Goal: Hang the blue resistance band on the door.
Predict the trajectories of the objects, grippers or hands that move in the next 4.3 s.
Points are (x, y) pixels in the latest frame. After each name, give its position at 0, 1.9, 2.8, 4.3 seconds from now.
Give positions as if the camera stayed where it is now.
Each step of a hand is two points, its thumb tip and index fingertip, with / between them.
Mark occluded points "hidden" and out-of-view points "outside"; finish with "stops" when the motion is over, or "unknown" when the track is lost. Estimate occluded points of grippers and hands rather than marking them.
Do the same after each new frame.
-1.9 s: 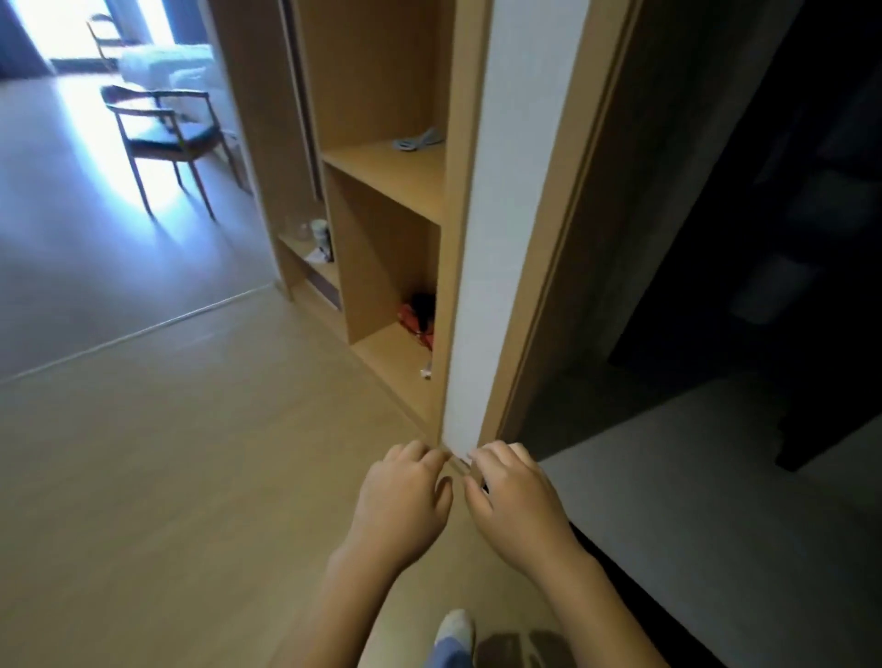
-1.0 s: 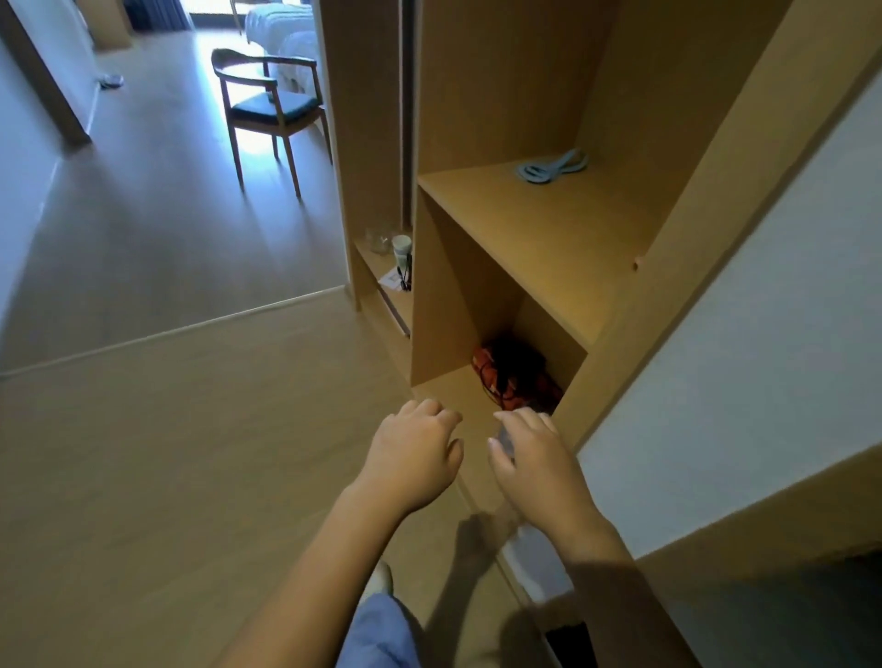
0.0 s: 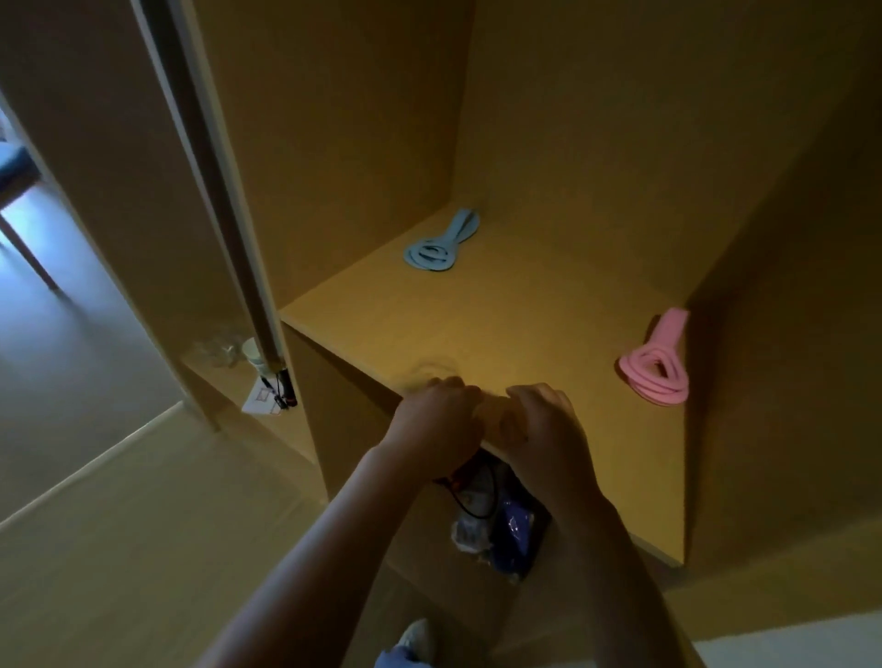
blue resistance band: (442, 242) (453, 235) (508, 299) hidden
blue resistance band: (442, 245) (453, 237) (502, 304) hidden
left hand: (481, 409)/(487, 393) (458, 259)/(431, 229) (510, 315)/(527, 282) unknown
right hand: (495, 402)/(503, 393) (483, 265)/(487, 276) (519, 264)/(527, 284) unknown

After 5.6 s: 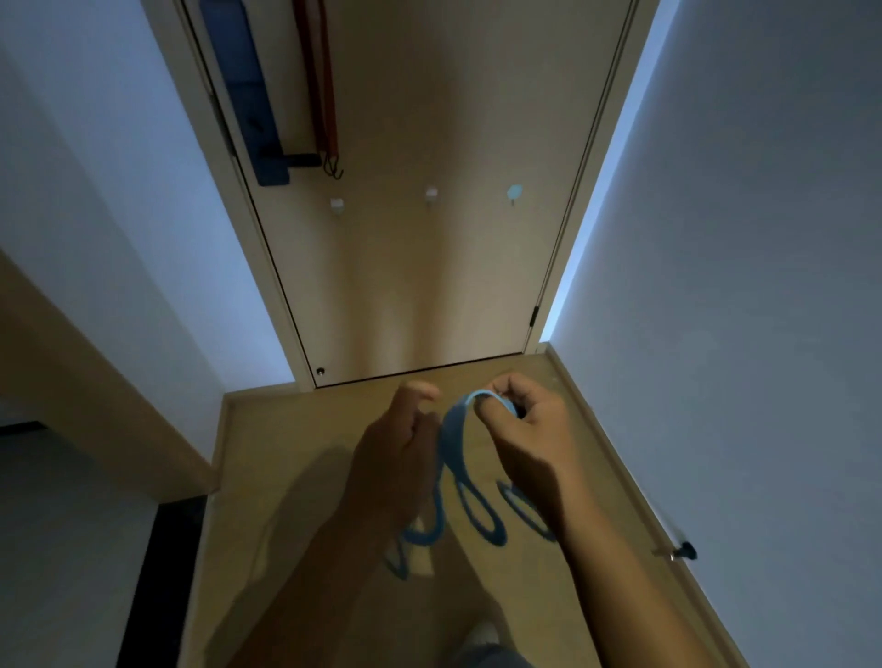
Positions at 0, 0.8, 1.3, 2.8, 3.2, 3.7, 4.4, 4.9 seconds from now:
blue resistance band: (469, 448) (477, 169) (443, 109) outside stops
blue resistance band: (427, 503) (450, 201) (430, 117) outside (425, 63) (468, 53) outside outside
left hand: (435, 401)/(449, 392) (461, 156)/(457, 181) (440, 83)/(441, 85) outside (437, 62)/(444, 66) (477, 51)/(478, 38) outside outside
right hand: (476, 396)/(476, 412) (461, 163)/(471, 157) (440, 86)/(441, 75) outside (443, 59)/(438, 59) (477, 51)/(473, 47) outside outside

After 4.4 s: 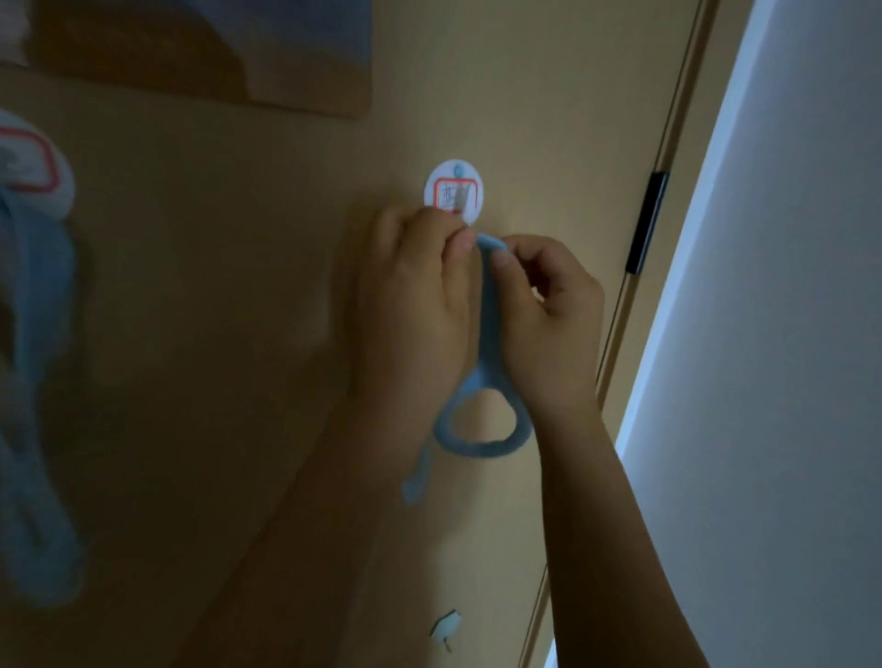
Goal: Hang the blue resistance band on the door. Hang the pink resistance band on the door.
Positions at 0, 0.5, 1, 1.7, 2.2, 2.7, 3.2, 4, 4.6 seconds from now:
blue resistance band: (480, 351) (468, 296) (470, 299) (434, 419) hidden hidden hidden hidden hidden
left hand: (457, 228)/(457, 241) (460, 174)/(461, 181) (451, 245)/(450, 204) outside unknown
right hand: (503, 249)/(486, 251) (492, 202)/(481, 199) (484, 274)/(479, 240) outside unknown

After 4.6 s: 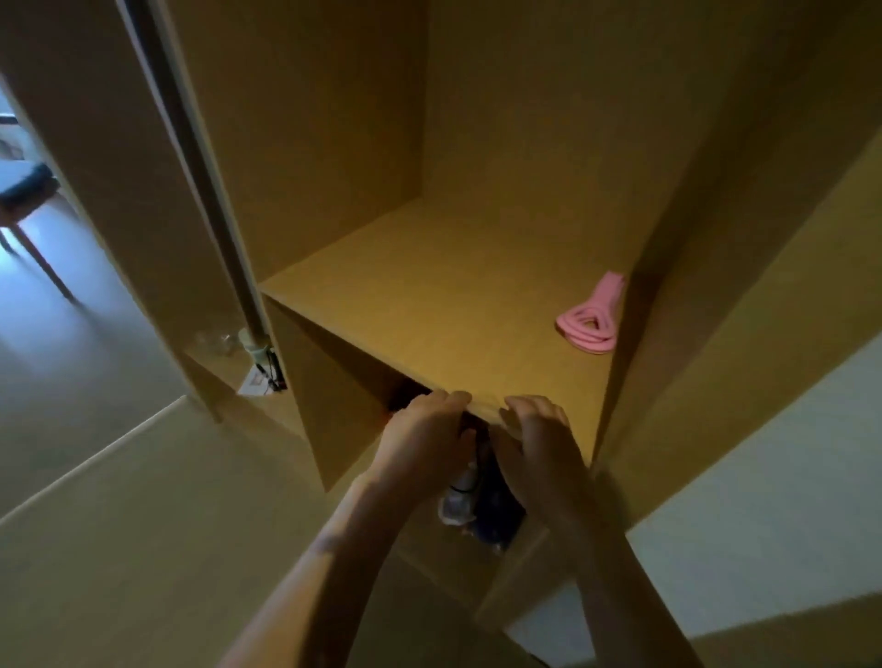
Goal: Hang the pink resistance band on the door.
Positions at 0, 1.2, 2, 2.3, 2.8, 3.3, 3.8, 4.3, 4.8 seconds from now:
pink resistance band: (593, 317) (602, 302) (583, 365) (554, 603) hidden hidden hidden hidden hidden
pink resistance band: (593, 321) (600, 308) (547, 403) outside outside hidden hidden hidden hidden
left hand: (472, 423)/(475, 395) (607, 314)/(616, 271) (515, 407)/(591, 399) outside unknown
right hand: (492, 414)/(501, 397) (591, 315)/(603, 305) (597, 403)/(568, 409) outside unknown

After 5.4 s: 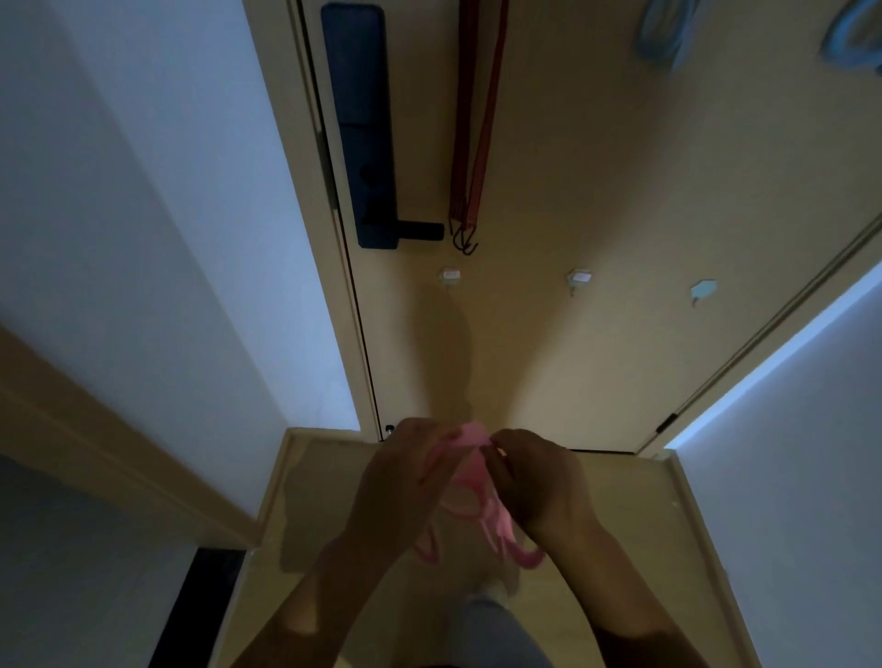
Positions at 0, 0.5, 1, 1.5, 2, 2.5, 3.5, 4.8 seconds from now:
pink resistance band: (475, 482) (477, 339) (453, 322) (452, 326) (451, 326) (444, 323) stops
pink resistance band: (482, 507) (497, 343) (478, 321) (472, 325) (473, 339) (478, 331) (586, 311) (571, 310)
left hand: (467, 443)/(462, 427) (473, 302)/(470, 313) (442, 283)/(441, 288) (437, 283)/(436, 288) (444, 287)/(447, 296) (464, 313)/(471, 302) (584, 275)/(587, 276) (560, 306)/(555, 305)
right hand: (478, 433)/(483, 440) (484, 314)/(487, 321) (460, 285)/(466, 299) (459, 289)/(465, 302) (458, 299)/(462, 307) (479, 299)/(478, 294) (599, 280)/(593, 287) (575, 305)/(574, 302)

